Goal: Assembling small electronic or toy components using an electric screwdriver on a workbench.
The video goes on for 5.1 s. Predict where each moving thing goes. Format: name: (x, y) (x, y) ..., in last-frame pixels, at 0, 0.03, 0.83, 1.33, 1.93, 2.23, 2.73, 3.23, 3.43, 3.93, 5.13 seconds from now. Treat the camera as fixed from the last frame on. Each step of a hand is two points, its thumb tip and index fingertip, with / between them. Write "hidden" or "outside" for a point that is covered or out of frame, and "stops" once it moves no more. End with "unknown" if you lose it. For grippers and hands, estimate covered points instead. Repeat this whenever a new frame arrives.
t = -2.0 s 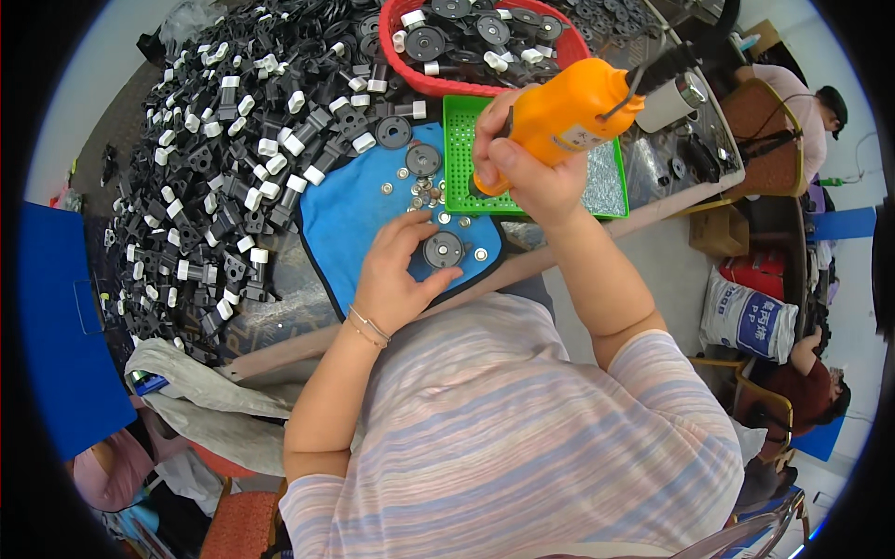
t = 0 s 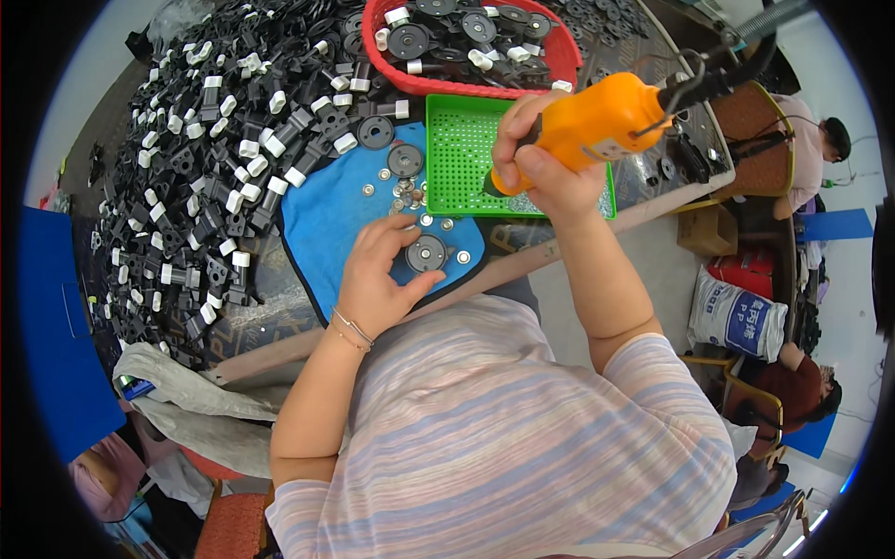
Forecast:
orange electric screwdriver: (580, 131) (581, 129) (528, 235) (545, 215) (648, 200) (640, 194) (618, 195) (597, 155) (589, 138) (622, 165) (615, 193)
red plastic basket: (470, 45) (470, 45) (470, 45) (470, 45) (470, 45) (470, 43) outside (155, 468) (226, 504) (210, 414) (155, 289)
black disc assembly: (425, 253) (426, 253) (424, 254) (427, 248) (435, 17) hidden hidden hidden hidden hidden hidden
left hand: (437, 278)/(416, 237) (437, 278)/(416, 237) (436, 271)/(419, 232) (439, 268)/(422, 232) (448, 64)/(419, 10) (397, 64)/(383, 61) (327, 40)/(339, 27) (215, 544)/(196, 526) (267, 557)/(248, 544) (210, 414)/(199, 437) (122, 414)/(117, 375)
right hand: (518, 157)/(512, 122) (519, 156)/(513, 122) (439, 316)/(428, 252) (537, 272)/(480, 202) (586, 232)/(574, 189) (576, 224)/(576, 186) (574, 207)/(576, 169) (576, 151)/(565, 121) (564, 134)/(555, 107) (599, 157)/(590, 132) (561, 204)/(561, 169)

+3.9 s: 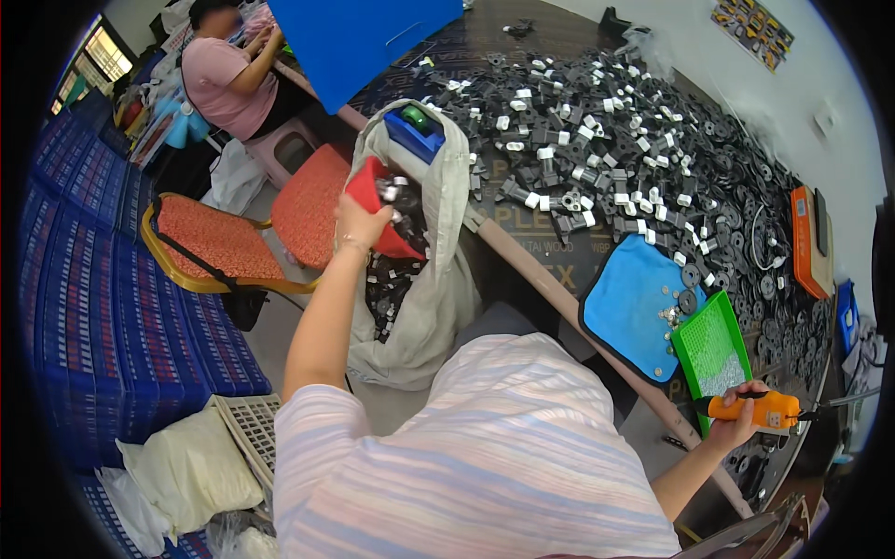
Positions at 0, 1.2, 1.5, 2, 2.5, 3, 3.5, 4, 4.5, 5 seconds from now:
orange electric screwdriver: (755, 409) (752, 408) (744, 411) (745, 417) (746, 400) (780, 355) stops
red plastic basket: (383, 210) (557, 150) (723, 208) (783, 274) (761, 168) (708, 109) (677, 85) (664, 73) (648, 57) (752, 188)
small black and white part: hidden hidden hidden hidden (761, 267) (761, 267) (761, 267) (773, 246) (674, 166) hidden
left hand: (384, 210)/(348, 199) (434, 116)/(457, 109) (666, 161)/(674, 161) (749, 240)/(750, 241) (703, 161)/(706, 151) (661, 160)/(670, 151) (642, 168)/(655, 150) (637, 161)/(651, 141) (627, 151)/(642, 129) (677, 199)/(680, 170)
right hand: (747, 401)/(753, 387) (724, 396)/(735, 384) (710, 394)/(730, 386) (711, 396)/(727, 392) (708, 385)/(727, 378) (785, 347)/(776, 325) (772, 290)/(775, 280) (781, 250)/(786, 248) (710, 174)/(709, 158) (768, 245)/(761, 231)

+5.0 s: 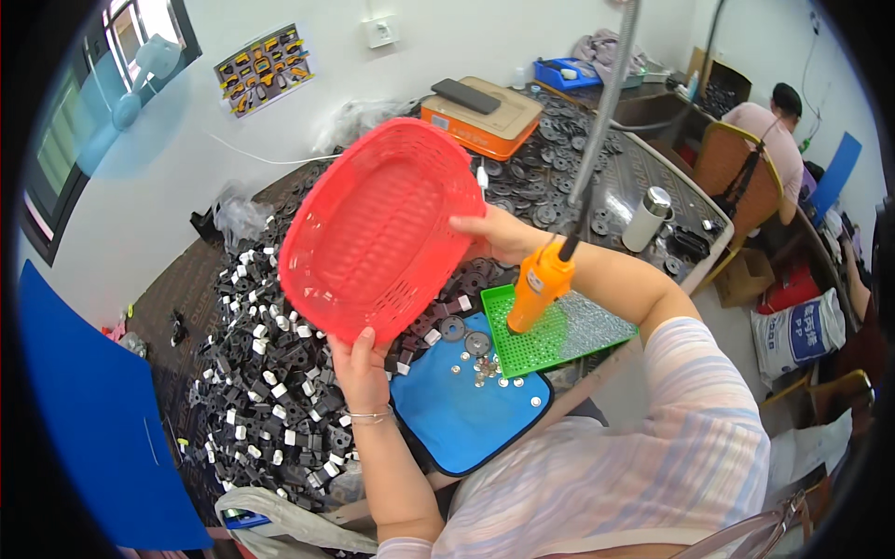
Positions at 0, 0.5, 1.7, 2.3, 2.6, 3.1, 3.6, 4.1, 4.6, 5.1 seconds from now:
orange electric screwdriver: (540, 285) (540, 285) (540, 285) (540, 285) (540, 285) (540, 285) (540, 285) (559, 256) (640, 289) (679, 302)
red plastic basket: (382, 231) (480, 185) (489, 191) stops
left hand: (366, 331)/(340, 302) (417, 323)/(405, 302) (264, 322)/(228, 310) (304, 344)/(272, 315) (359, 369)/(311, 322) (397, 388)/(344, 346) (506, 397)/(489, 368) (521, 341)/(512, 336) (509, 338)/(501, 314) (607, 380)/(601, 328)
right hand: (455, 216)/(440, 207) (528, 201)/(519, 213) (580, 400)/(579, 385) (581, 401)/(581, 385) (581, 399)/(580, 383) (577, 405)/(578, 386) (557, 341)/(577, 263) (554, 285)/(543, 244) (633, 326)/(611, 281) (672, 329)/(654, 288)

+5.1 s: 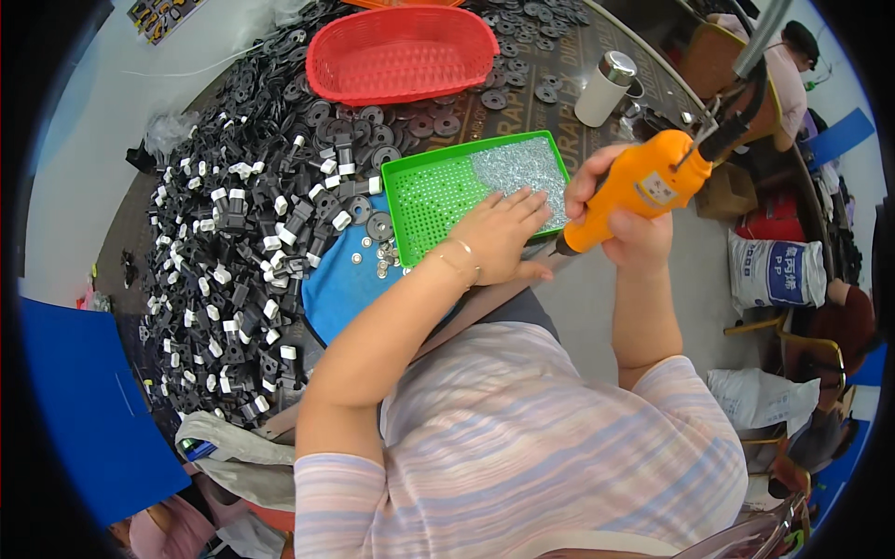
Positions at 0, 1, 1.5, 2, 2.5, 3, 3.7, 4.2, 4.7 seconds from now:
orange electric screwdriver: (636, 189) (641, 188) (622, 187) (647, 207) (644, 207) (642, 203) (613, 215) (593, 221) (536, 236)
left hand: (543, 276)/(540, 210) (467, 309)/(450, 239) (397, 225)/(378, 210) (395, 222)/(382, 210) (394, 211)/(378, 200) (394, 188)/(379, 158) (431, 226)/(401, 197) (358, 256)/(330, 229) (335, 282)/(316, 266)
right hand: (615, 221)/(594, 161) (612, 225)/(592, 167) (594, 224)/(577, 163) (617, 241)/(603, 178) (617, 238)/(602, 177) (609, 233)/(594, 173) (598, 253)/(579, 189) (601, 256)/(569, 191) (542, 284)/(501, 218)

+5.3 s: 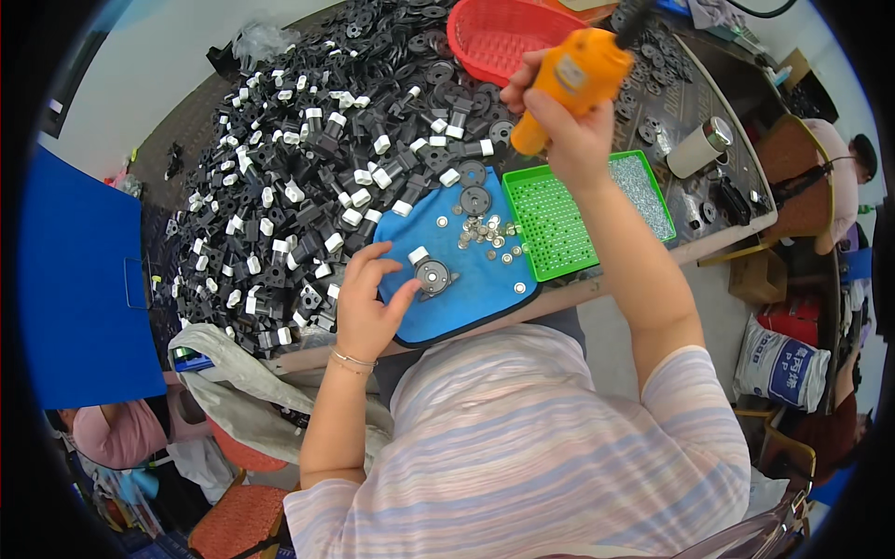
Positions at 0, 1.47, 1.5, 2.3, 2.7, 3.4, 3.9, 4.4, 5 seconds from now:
orange electric screwdriver: (571, 87) (600, 98) stops
black disc assembly with white tip: (431, 274) (431, 274) (431, 274) (431, 274) (431, 274) (431, 274) (431, 274) (430, 272) (247, 437)
triangular bracket with white tip: (432, 157) (431, 156) (431, 156) (461, 290) stops
triangular bracket with white tip: (414, 191) (408, 187) (408, 188) (386, 193) (395, 270) (398, 273) (395, 273) (390, 268) (405, 268)
left hand: (416, 287)/(397, 270) (398, 204)/(394, 190) (397, 204)/(392, 189) (378, 210)/(374, 204) (378, 277)/(377, 275) (390, 290)/(384, 277) (401, 296)/(386, 276) (397, 290)/(382, 272) (418, 283)/(401, 267)
right hand: (532, 103)/(531, 63) (447, 186)/(444, 155) (439, 183)/(439, 150) (501, 301)/(475, 285) (481, 211)/(462, 193) (496, 217)/(489, 209) (493, 219)/(488, 206) (448, 289)/(434, 257) (303, 446)/(256, 429)

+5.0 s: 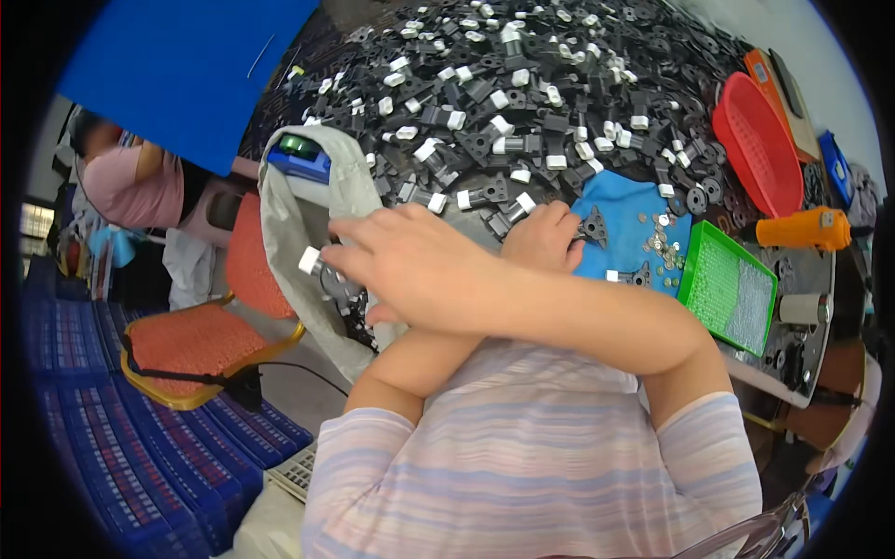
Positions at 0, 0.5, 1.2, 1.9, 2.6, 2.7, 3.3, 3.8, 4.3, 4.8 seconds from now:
triangular bracket with white tip: (590, 228) (580, 229) (570, 234) (582, 231) (583, 231) (582, 232) (582, 232) (582, 233) (589, 236) (596, 243)
small metal bearing: hidden hidden (583, 226) (584, 231) (583, 231) (582, 231) (582, 232) (583, 232) (591, 235) (600, 242)
small metal bearing: hidden hidden hidden hidden (651, 216) (645, 221) (628, 275) (628, 276) (628, 275) (617, 274)
right hand: (389, 324)/(351, 274) (654, 223)/(653, 207) (581, 237)/(586, 222) (606, 217)/(614, 204) (648, 220)/(651, 210) (649, 229)/(655, 217) (630, 286)/(640, 263) (629, 283)/(639, 260) (634, 289)/(639, 251) (626, 288)/(632, 242)

